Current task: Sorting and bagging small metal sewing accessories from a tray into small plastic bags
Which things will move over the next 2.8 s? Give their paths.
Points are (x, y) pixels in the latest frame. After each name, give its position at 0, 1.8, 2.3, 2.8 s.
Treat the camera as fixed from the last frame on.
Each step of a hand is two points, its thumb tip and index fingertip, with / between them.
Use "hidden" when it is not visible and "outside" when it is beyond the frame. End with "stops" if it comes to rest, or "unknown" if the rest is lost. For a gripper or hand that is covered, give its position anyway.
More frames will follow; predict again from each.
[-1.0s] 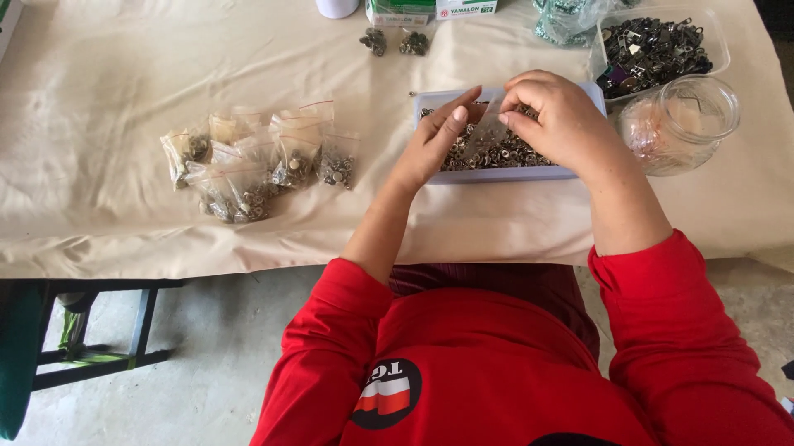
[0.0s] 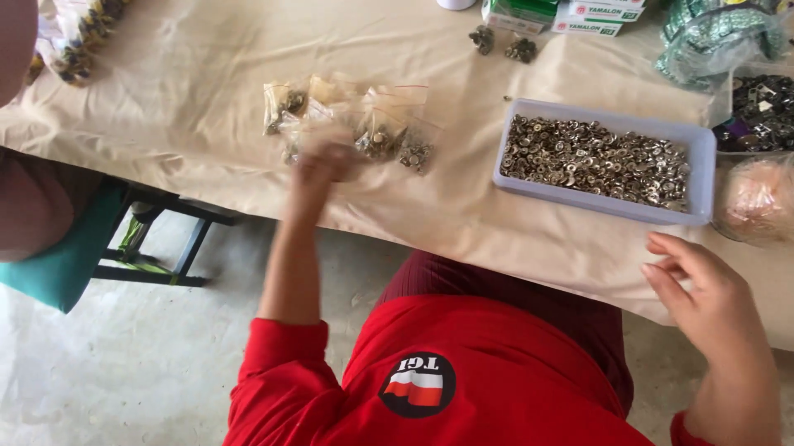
small empty clear plastic bag: hidden outside (598, 232) (566, 228)
left hand: (338, 151)/(349, 149) (468, 157)/(466, 111) (583, 239)/(607, 233) (553, 225)/(559, 221)
right hand: (648, 276)/(651, 240) outside (619, 237)/(621, 222) (578, 244)/(584, 225)

